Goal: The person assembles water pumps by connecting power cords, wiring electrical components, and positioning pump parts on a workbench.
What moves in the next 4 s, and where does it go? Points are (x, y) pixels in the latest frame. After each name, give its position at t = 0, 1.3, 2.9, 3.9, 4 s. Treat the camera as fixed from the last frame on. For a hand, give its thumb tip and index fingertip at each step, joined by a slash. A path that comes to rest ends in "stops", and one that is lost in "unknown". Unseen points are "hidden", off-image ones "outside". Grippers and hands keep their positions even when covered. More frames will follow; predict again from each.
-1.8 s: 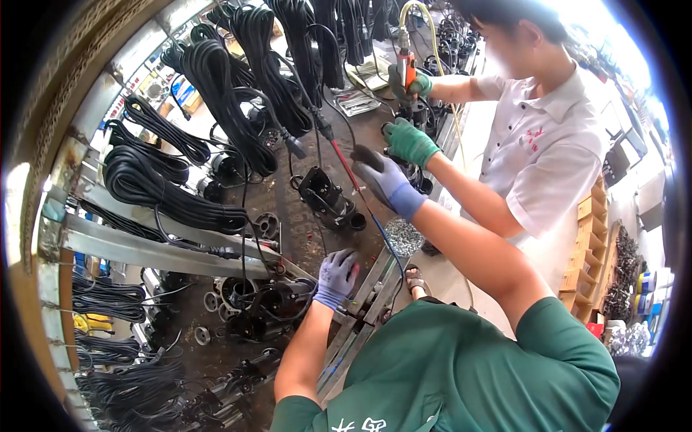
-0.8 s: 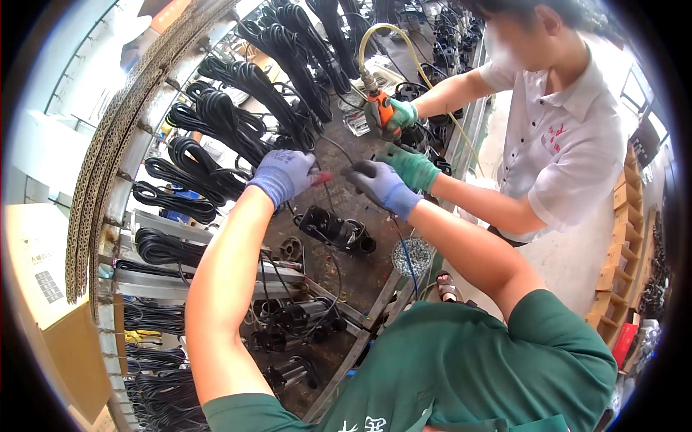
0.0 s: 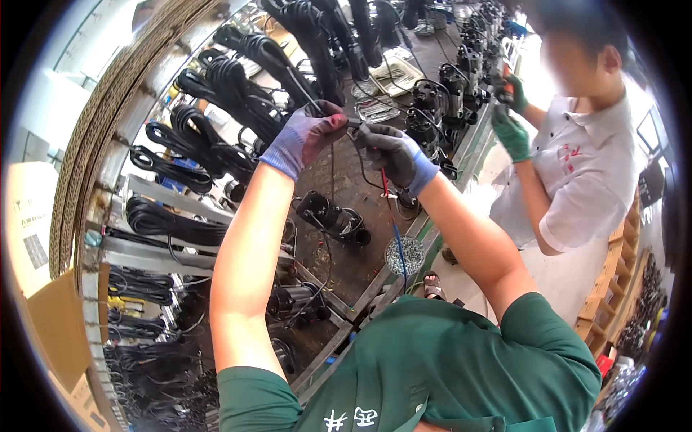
red and blue test lead: (389, 205) (393, 201) (397, 210) (415, 217) (414, 216)
black and steel water pump: (330, 218) (338, 219) (341, 250) (318, 245) (318, 245)
left hand: (339, 115)/(338, 113) (313, 211)/(306, 206) (340, 253)/(329, 240) (379, 211)/(376, 197) (379, 208)/(376, 195)
right hand: (367, 135)/(361, 134) (380, 191)/(375, 188) (393, 213)/(388, 211) (409, 223)/(406, 220) (408, 222)/(405, 220)

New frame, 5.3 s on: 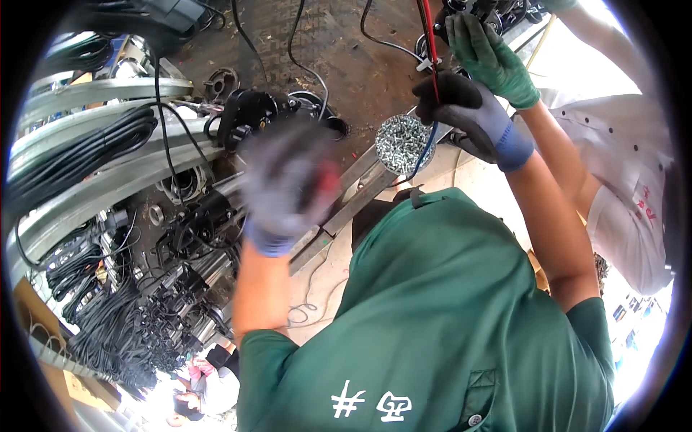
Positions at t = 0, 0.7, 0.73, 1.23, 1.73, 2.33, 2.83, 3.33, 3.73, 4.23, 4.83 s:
red and blue test lead: (437, 103) (451, 136) (452, 142) (445, 135) (410, 99) (432, 49) (411, 11) (380, 122) (331, 284) (306, 331) (293, 355)
black and steel water pump: (270, 117) (282, 51) (276, 52) (244, 79) (242, 107) (284, 155) (246, 155) (262, 169) stops
left hand: (332, 156)/(329, 129) (225, 5)/(216, 10) (224, 7)/(215, 10) (186, 56)/(196, 38) (172, 95)/(180, 68) (239, 161)/(236, 142) (260, 225)/(218, 217) (293, 307)/(281, 304) (338, 317)/(325, 316) (367, 355)/(358, 353) (374, 355)/(373, 359)
right hand: (439, 111)/(420, 95) (472, 59)/(420, 37) (486, 65)/(428, 40) (435, 75)/(400, 54) unknown

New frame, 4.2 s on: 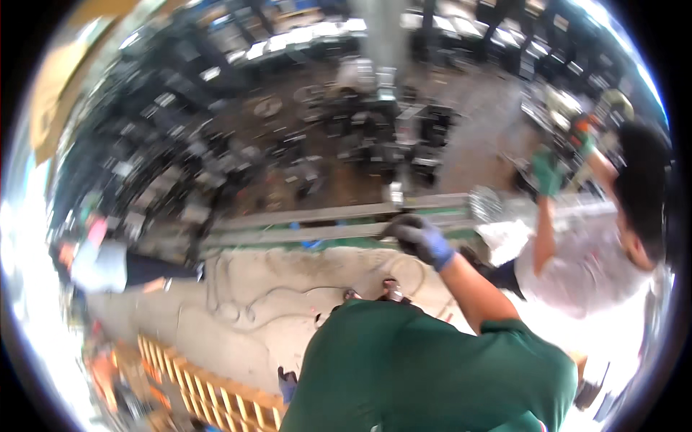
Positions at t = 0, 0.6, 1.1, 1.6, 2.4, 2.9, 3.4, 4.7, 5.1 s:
red and blue test lead: (396, 238) (310, 275) (226, 253) (223, 248) hidden hidden hidden hidden hidden
left hand: (293, 373)/(282, 365) (293, 380)/(284, 384) (237, 364)/(238, 364) (171, 290)/(173, 290) (147, 225)/(146, 225) (139, 210)/(136, 211) (138, 210)/(133, 209) (138, 215)/(139, 218) (128, 226)/(125, 231)
right hand: (397, 227)/(388, 231) (297, 233)/(281, 214) (207, 224)/(213, 222) (213, 233)/(218, 233) (224, 231)/(230, 233) (244, 230)/(252, 230) (260, 232)/(269, 231) (253, 235)/(259, 237) (257, 236)/(261, 235)

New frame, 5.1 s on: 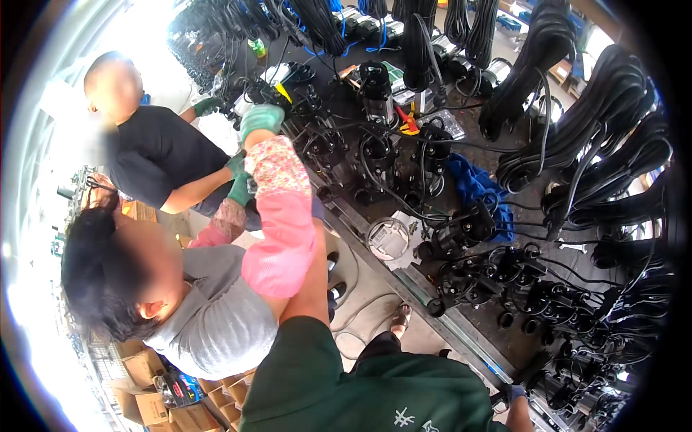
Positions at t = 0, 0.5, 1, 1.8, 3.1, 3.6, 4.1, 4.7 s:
black and steel water pump: hidden (237, 215) (237, 215) (256, 210) (350, 393) outside outside (554, 392)
coiled black power cord: hidden hidden hidden (240, 164) (374, 299) hidden hidden hidden
left hand: (313, 192)/(295, 189) (278, 171)/(254, 156) (266, 191)/(246, 175) (260, 227)/(251, 209) (330, 386)/(321, 351) outside/(446, 411) outside/(519, 428) (550, 397)/(532, 397)
right hand: (502, 386)/(505, 388) (504, 387)/(507, 389) (503, 379)/(505, 383) (502, 388)/(508, 383) (462, 394)/(442, 399) unknown

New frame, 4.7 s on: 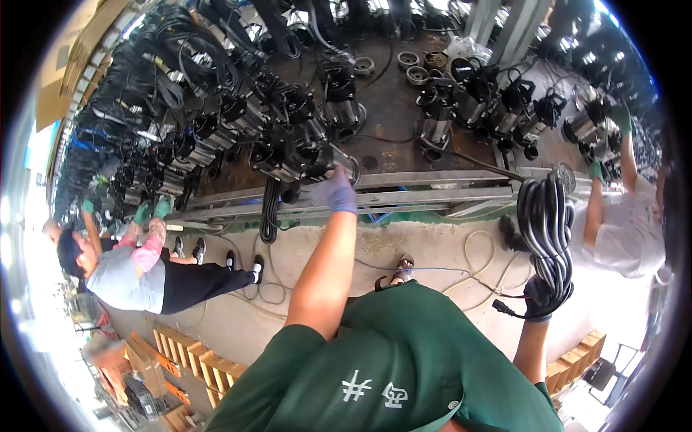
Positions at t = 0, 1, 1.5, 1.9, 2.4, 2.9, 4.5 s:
red and blue test lead: (476, 276) hidden hidden (386, 127) (397, 117) (406, 149) hidden
black and steel water pump: (319, 160) (332, 143) (335, 149) stops
coiled black power cord: (545, 238) (412, 167) (399, 187) stops
black and steel water pump: (301, 113) (301, 113) (301, 113) (306, 115) (323, 84) (278, 88) hidden
black and steel water pump: (341, 95) (341, 95) (341, 95) (342, 87) (364, 71) (370, 65) hidden
left hand: (340, 168)/(296, 186) (358, 166)/(329, 149) (310, 167)/(314, 149) (297, 88)/(304, 84) (313, 55)/(318, 50) (263, 106)/(263, 88) (311, 190)/(300, 173)
right hand: (562, 277)/(546, 268) (419, 208)/(416, 203) (403, 158)/(412, 146) (342, 73)/(343, 62) (367, 53)/(370, 48) (384, 102)/(391, 89) (395, 163)/(395, 153)

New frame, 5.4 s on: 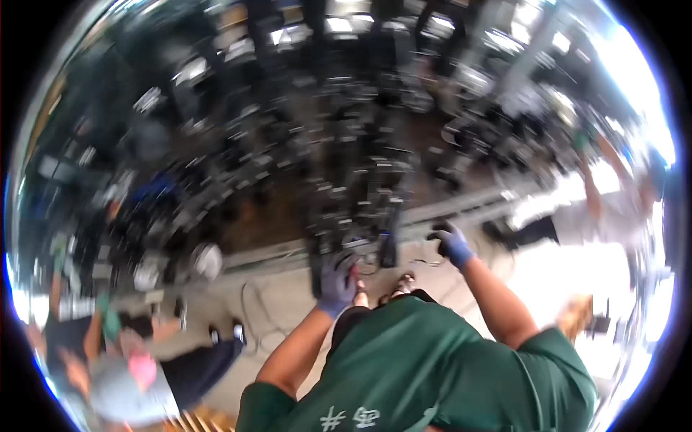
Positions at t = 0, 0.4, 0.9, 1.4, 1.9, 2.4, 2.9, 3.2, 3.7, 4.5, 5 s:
red and blue test lead: (424, 262) (504, 297) (546, 318) (598, 323) (594, 313) (614, 281) (624, 253) (623, 228) (609, 215) (618, 197) (613, 190)
left hand: (363, 260)/(362, 244) (420, 257)/(413, 235) (511, 299)/(511, 294) (482, 267)/(477, 262) (518, 275)/(510, 275) (611, 282)/(609, 278) (590, 265)/(587, 263) (574, 261)/(571, 260) (586, 224)/(580, 215) (580, 145)/(577, 138) (536, 137)/(529, 137)
right hand: (443, 234)/(439, 231) (527, 289)/(523, 287) (594, 336)/(600, 317) (627, 337)/(632, 327) (640, 304)/(639, 299) (619, 280)/(615, 278) (635, 240)/(633, 240) (639, 222)/(638, 215) (614, 207)/(612, 208) (621, 186)/(618, 188) (616, 179)/(614, 180)

